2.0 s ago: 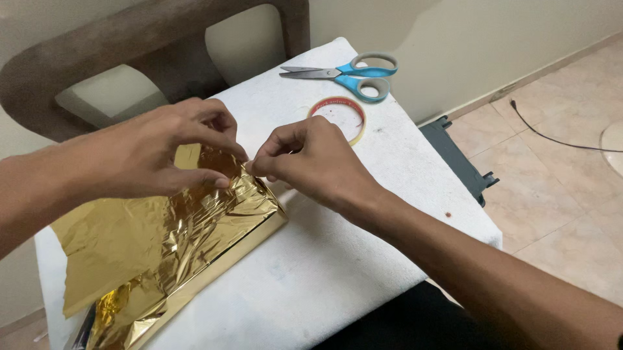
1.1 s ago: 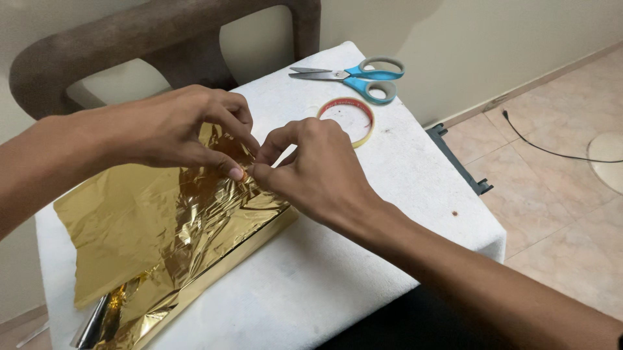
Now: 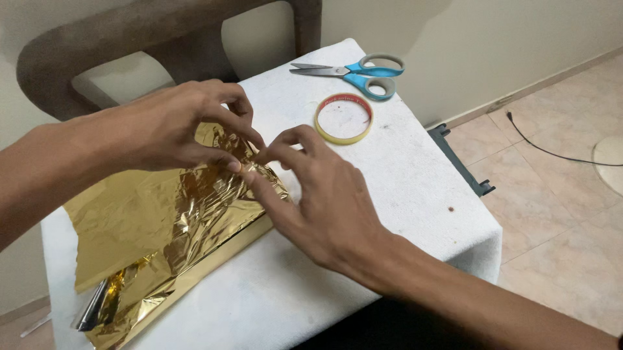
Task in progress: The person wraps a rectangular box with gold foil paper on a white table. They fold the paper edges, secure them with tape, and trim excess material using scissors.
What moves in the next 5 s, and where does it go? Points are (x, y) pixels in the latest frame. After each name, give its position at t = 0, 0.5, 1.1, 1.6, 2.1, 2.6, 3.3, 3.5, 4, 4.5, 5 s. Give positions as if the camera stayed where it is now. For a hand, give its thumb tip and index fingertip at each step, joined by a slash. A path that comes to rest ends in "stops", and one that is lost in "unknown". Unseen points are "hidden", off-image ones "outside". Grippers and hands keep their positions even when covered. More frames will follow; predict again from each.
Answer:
box wrapped in gold foil: (175, 216) (183, 207) (193, 194) (182, 189) (173, 205) stops
roll of clear tape: (344, 119) (344, 119) (344, 119) (344, 119) (344, 119) (342, 126) (357, 133) (359, 131) (357, 92) (357, 114) (369, 113)
left hand: (241, 173)/(259, 147) (222, 180)/(246, 170) (234, 201)/(248, 166) (245, 230)/(240, 163) (252, 226)/(235, 157) (283, 136)/(270, 105) (302, 138)/(306, 125) (298, 136)/(297, 134) (249, 143)/(248, 146) (255, 121)/(251, 123) (251, 127)/(249, 121)
right hand: (250, 181)/(266, 163) (268, 212)/(266, 171) (269, 186)/(267, 155) (243, 219)/(260, 183) (308, 158)/(314, 132) (344, 161)/(339, 150) (368, 165)/(357, 155) (364, 173)/(361, 160) (348, 127)/(347, 116) (331, 140)/(334, 123) (369, 90)/(372, 66)

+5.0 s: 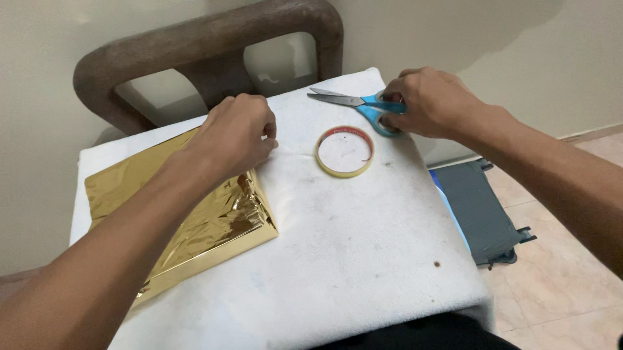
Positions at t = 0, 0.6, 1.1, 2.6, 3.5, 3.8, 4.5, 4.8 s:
blue-handled scissors: (368, 104) (355, 121) (355, 112) (345, 109) stops
strip of clear tape: (294, 152) (290, 148) (288, 148) (231, 125) (236, 123) (238, 123) (240, 118) (248, 120)
left hand: (267, 149)/(265, 143) (264, 145)/(263, 142) (263, 145)/(263, 143) (217, 121)/(212, 122) (217, 125)/(211, 126) (219, 126)/(210, 128) (219, 126)/(214, 127) (228, 124)/(215, 134)
right hand: (386, 121)/(391, 98) (384, 127)/(375, 99) (388, 119)/(380, 91) (312, 108)/(311, 79) (251, 126)/(252, 94) (245, 136)/(254, 101) (253, 117)/(258, 115) (265, 120)/(268, 126)

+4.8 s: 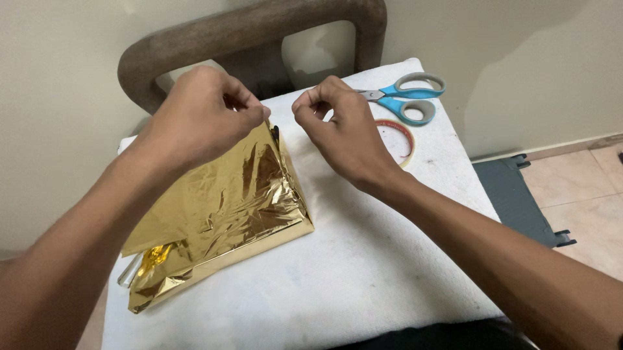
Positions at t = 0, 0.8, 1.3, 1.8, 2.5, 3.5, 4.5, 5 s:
strip of clear tape: (281, 110) (261, 105) (270, 80) (277, 104) (281, 127) (278, 125) (278, 125) (274, 129)
left hand: (262, 113)/(250, 124) (227, 72)/(233, 112) (212, 83)/(239, 84) (254, 106)/(255, 111) (261, 124)/(260, 128) (255, 122)/(256, 125) (256, 123)/(254, 134) (251, 132)/(240, 144)
right hand: (298, 109)/(300, 116) (276, 109)/(290, 115) (298, 72)/(305, 89) (296, 102)/(306, 123) (290, 126)/(304, 149) (290, 127)/(292, 135) (304, 131)/(300, 129) (301, 125)/(298, 119)

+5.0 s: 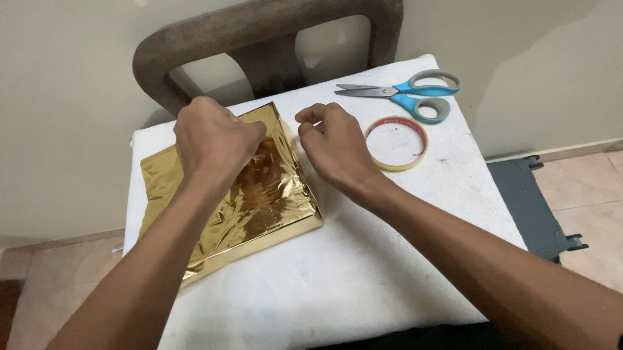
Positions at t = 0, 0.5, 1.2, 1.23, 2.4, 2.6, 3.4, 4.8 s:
box wrapped in gold foil: (229, 194) (229, 194) (229, 194) (229, 194) (229, 194) (229, 194) (226, 197) (264, 193)
left hand: (254, 132)/(243, 144) (230, 139)/(225, 136) (281, 152)/(264, 102) (281, 154)/(266, 106) (319, 222)/(296, 162) (317, 225)/(303, 163) (213, 254)/(169, 208) (220, 217)/(225, 226)
right hand: (306, 125)/(303, 118) (251, 166)/(265, 122) (320, 122)/(312, 118) (321, 121)/(312, 117) (319, 226)/(327, 173) (314, 228)/(332, 171) (261, 261)/(260, 174) (298, 118)/(321, 152)

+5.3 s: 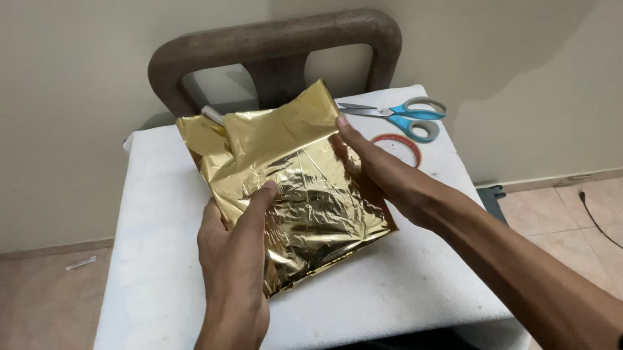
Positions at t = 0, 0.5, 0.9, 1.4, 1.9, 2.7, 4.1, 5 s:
box wrapped in gold foil: (290, 190) (271, 136) (271, 143) (264, 149) (264, 149) (277, 144) (277, 141) (281, 145)
left hand: (271, 186)/(243, 191) (293, 190)/(210, 140) (278, 183)/(183, 121) (219, 207)/(109, 144) (167, 167)/(147, 142) (233, 118)/(227, 117) (177, 125)/(182, 95) (245, 73)/(232, 72)
right hand: (348, 128)/(346, 161) (390, 81)/(330, 89) (418, 97)/(353, 85) (345, 119)/(345, 92) (368, 116)/(332, 99) (295, 142)/(283, 118) (348, 169)/(347, 151) (264, 116)/(278, 95)

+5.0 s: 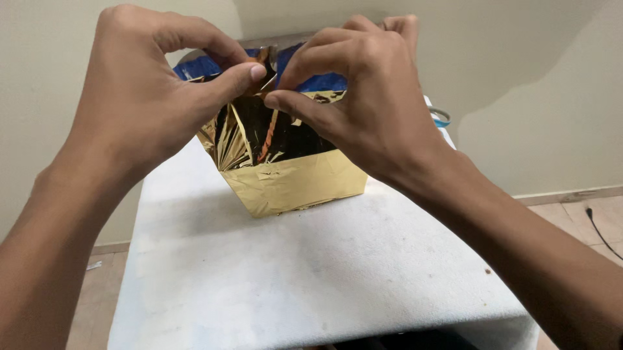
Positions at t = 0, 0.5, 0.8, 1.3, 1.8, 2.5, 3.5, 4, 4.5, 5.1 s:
blue-handled scissors: (435, 119) (435, 119) (435, 119) (412, 116) (405, 115) (514, 22) (410, 19) (365, 69) (320, 71) (310, 73)
left hand: (255, 68)/(244, 68) (246, 58)/(237, 57) (244, 72)/(215, 34) (259, 142)/(175, 85) (263, 176)/(162, 136) (230, 140)/(143, 56) (218, 94)/(226, 90) (225, 74)/(215, 68) (235, 72)/(225, 71) (241, 75)/(231, 68)
right hand: (272, 108)/(285, 89) (278, 106)/(293, 98) (279, 93)/(288, 72) (267, 87)/(276, 45) (430, 115)/(427, 97) (496, 52)/(496, 43) (434, 85)/(449, 50) (413, 94)/(399, 61) (355, 101)/(361, 74) (350, 107)/(353, 75)

